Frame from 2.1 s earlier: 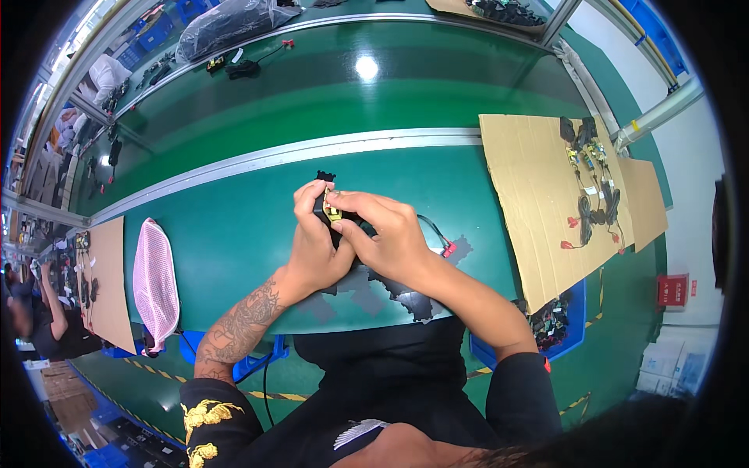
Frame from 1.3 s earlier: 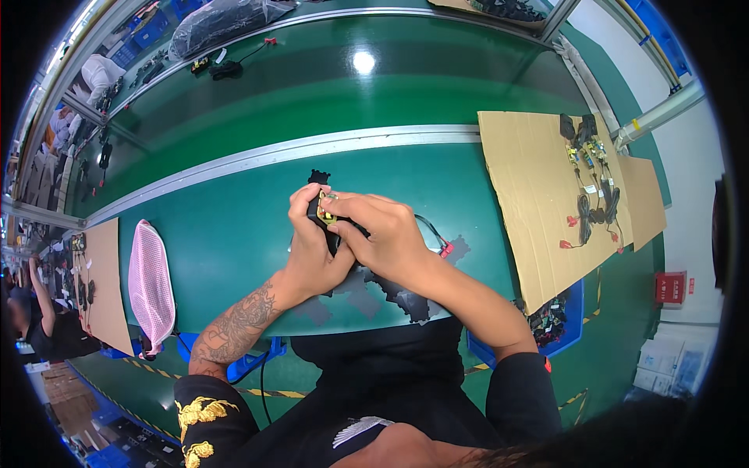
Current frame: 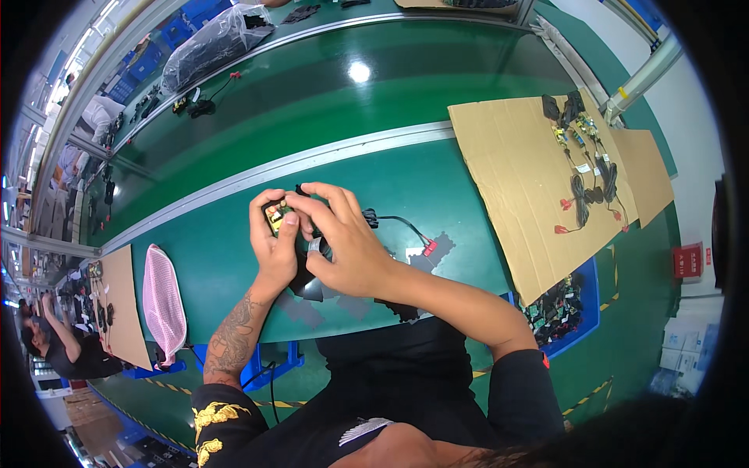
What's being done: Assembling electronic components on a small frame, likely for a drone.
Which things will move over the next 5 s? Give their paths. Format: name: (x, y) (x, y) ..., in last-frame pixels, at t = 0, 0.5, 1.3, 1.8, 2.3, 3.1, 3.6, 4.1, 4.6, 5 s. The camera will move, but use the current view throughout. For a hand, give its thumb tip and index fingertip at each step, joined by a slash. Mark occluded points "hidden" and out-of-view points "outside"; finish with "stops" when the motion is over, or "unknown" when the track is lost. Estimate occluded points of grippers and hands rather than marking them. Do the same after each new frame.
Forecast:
black adapter housing with circuit board and cable: (277, 216) (277, 157) (286, 62) (277, 64) (277, 64) hidden hidden hidden hidden hidden
black adapter housing with circuit board and cable: (561, 135) (561, 135) (561, 135) (561, 135) (559, 128) (420, 180) (329, 166) (319, 162) (324, 160) (344, 161)
black notched insulating sheet: hidden hidden hidden hidden hidden hidden hidden (369, 250) (367, 236) (369, 197)
left hand: (293, 215)/(280, 193) (285, 153)/(276, 137) (298, 57)/(291, 56) (291, 85)/(288, 79) (304, 183)/(306, 178) (327, 200)/(352, 171) (329, 176)/(346, 186) (321, 172)/(334, 180) (332, 181)/(344, 169) (345, 224)/(354, 174)
right hand: (318, 250)/(292, 200) (320, 229)/(308, 186) (335, 217)/(327, 199) (336, 214)/(330, 204) (547, 147)/(555, 143) (443, 138)/(449, 149) (367, 119)/(367, 107) (373, 260)/(371, 236) (373, 226)/(382, 219) (369, 199)/(372, 170)

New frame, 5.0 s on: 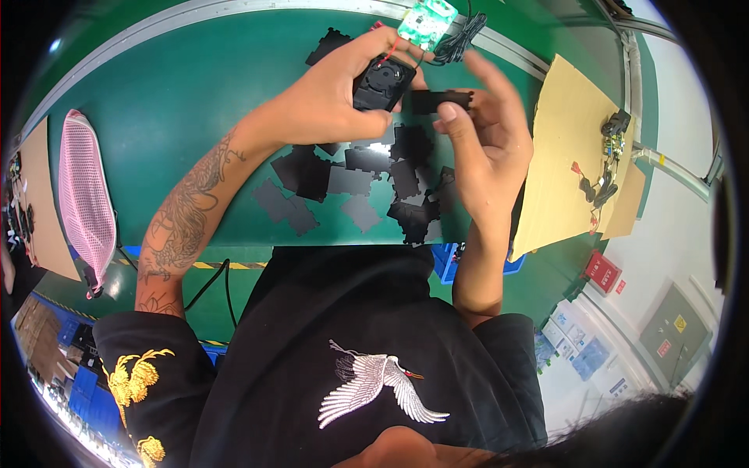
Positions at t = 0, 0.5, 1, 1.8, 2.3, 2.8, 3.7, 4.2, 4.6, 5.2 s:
black adapter housing with circuit board and cable: (418, 33) (422, 36) (428, 44) (419, 38) (427, 47) (425, 81) (412, 116) (407, 106) (396, 103) (394, 101)
black notched insulating sheet: (440, 102) (372, 97) (367, 95) (377, 89) (383, 86) (373, 99) hidden hidden hidden hidden
left hand: (385, 117)/(419, 55) (384, 58)/(416, 62) (376, 43)/(418, 73) (393, 69)/(413, 73) (393, 86)/(414, 78) (387, 109)/(404, 103) (373, 95)/(385, 91) (375, 79)/(387, 76) (372, 63)/(392, 56) (376, 63)/(397, 53)
right hand: (440, 105)/(459, 69) (386, 93)/(392, 72) (387, 94)/(387, 75) (393, 94)/(384, 70) (392, 102)/(451, 50) (445, 80)/(420, 30) (389, 128)/(429, 112) (387, 111)/(404, 92) (372, 121)/(400, 92) (374, 117)/(401, 77)

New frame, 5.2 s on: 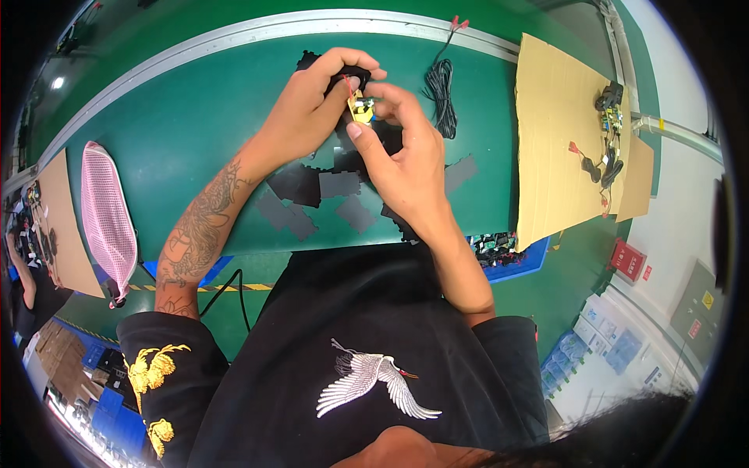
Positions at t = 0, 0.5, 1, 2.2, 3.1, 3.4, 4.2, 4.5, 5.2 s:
left hand: (352, 78)/(371, 65) (347, 77)/(370, 65) (349, 77)/(367, 60) (350, 98)/(372, 67) (340, 90)/(368, 66) (334, 88)/(369, 66) (340, 95)/(371, 68) stops
right hand: (357, 127)/(376, 87) (359, 123)/(359, 84) (360, 121)/(379, 81) (346, 122)/(358, 96) (346, 124)/(363, 89) (344, 126)/(358, 93) (357, 118)/(377, 97) (361, 118)/(391, 98) (356, 122)/(370, 97)

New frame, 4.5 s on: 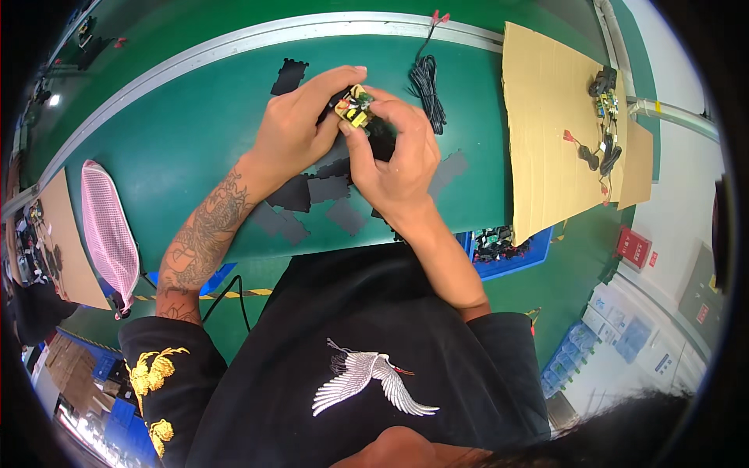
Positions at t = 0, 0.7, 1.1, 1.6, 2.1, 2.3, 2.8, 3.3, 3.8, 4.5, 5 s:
black adapter housing with circuit board and cable: (353, 106) (348, 112) (350, 112) (361, 102) (357, 104) (355, 103) (351, 103) (346, 97) (352, 111) (300, 64) outside
left hand: (335, 104)/(358, 72) (334, 101)/(359, 72) (335, 102)/(363, 72) (350, 127)/(372, 56) (344, 138)/(369, 64) (344, 138)/(369, 61) (356, 119)/(366, 63) (347, 97)/(360, 62) (361, 118)/(381, 87) (318, 66)/(309, 34) outside
right hand: (349, 122)/(376, 100) (345, 125)/(356, 100) (343, 125)/(358, 99) (355, 116)/(372, 92) (352, 118)/(365, 93) (352, 119)/(366, 95) (355, 119)/(363, 102) (347, 119)/(368, 84) (338, 130)/(369, 81) (380, 135)/(398, 113) (451, 141)/(461, 133)

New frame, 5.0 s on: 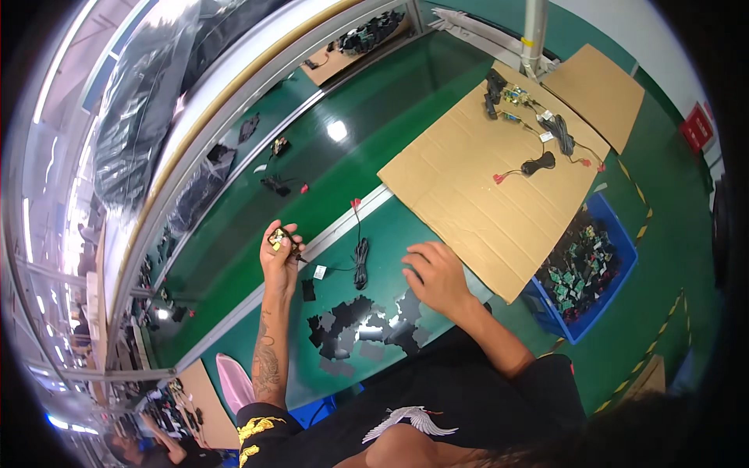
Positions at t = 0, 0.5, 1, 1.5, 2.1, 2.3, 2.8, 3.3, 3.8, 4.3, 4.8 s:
black adapter housing with circuit board and cable: (280, 241) (221, 230) (205, 260) stops
black adapter housing with circuit board and cable: (510, 117) (510, 117) (510, 117) (510, 117) (488, 114) (413, 136) (315, 292) (303, 283) (277, 278) stops
left hand: (284, 236)/(279, 221) (225, 220)/(217, 223) (219, 214)/(211, 212) (352, 288)/(356, 280) (328, 308)/(329, 307) (334, 303)/(336, 302) (294, 286)/(344, 298) (313, 309)/(319, 284) (297, 292)/(288, 279) stops
right hand: (409, 271)/(410, 262) (401, 276)/(401, 267) (393, 280)/(392, 271) (482, 214)/(482, 204) (476, 117)/(489, 118) (407, 145)/(414, 139) (332, 291)/(325, 283) (304, 277)/(287, 256) (320, 288)/(316, 276) (326, 289)/(316, 286) (331, 324)/(322, 310)

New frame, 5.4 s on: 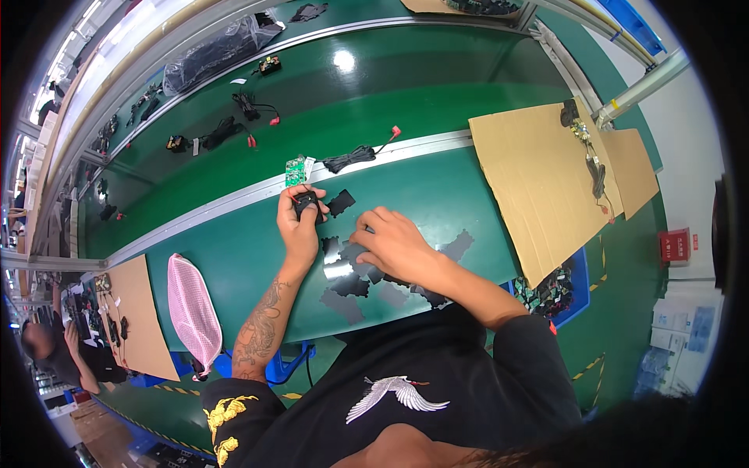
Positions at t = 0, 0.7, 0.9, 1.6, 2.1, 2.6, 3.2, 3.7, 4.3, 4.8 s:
black adapter housing with circuit board and cable: (297, 179) (321, 186) (328, 189) (338, 186) (336, 180) (338, 179) (339, 179) (340, 177) (384, 215) (396, 224)
black notched insulating sheet: (355, 254) (357, 224) (360, 210) (339, 222) (339, 216) (341, 214) (341, 210) (342, 208) (369, 239) (364, 239)
left hand: (311, 203)/(307, 189) (331, 223)/(336, 194) (333, 230)/(343, 201) (323, 217)/(348, 199) (347, 210)/(350, 197) (354, 219)/(352, 196) (353, 212)/(348, 190) (356, 211)/(350, 189) (375, 256)/(384, 238) (373, 251)/(379, 242)
right hand: (364, 263)/(356, 242) (371, 219)/(354, 202) (371, 205)/(352, 188) (350, 226)/(341, 214) (363, 218)/(351, 190) (363, 216)/(348, 195) (474, 397)/(467, 390) (482, 393)/(488, 389) (399, 233)/(375, 202) (406, 239)/(400, 216)

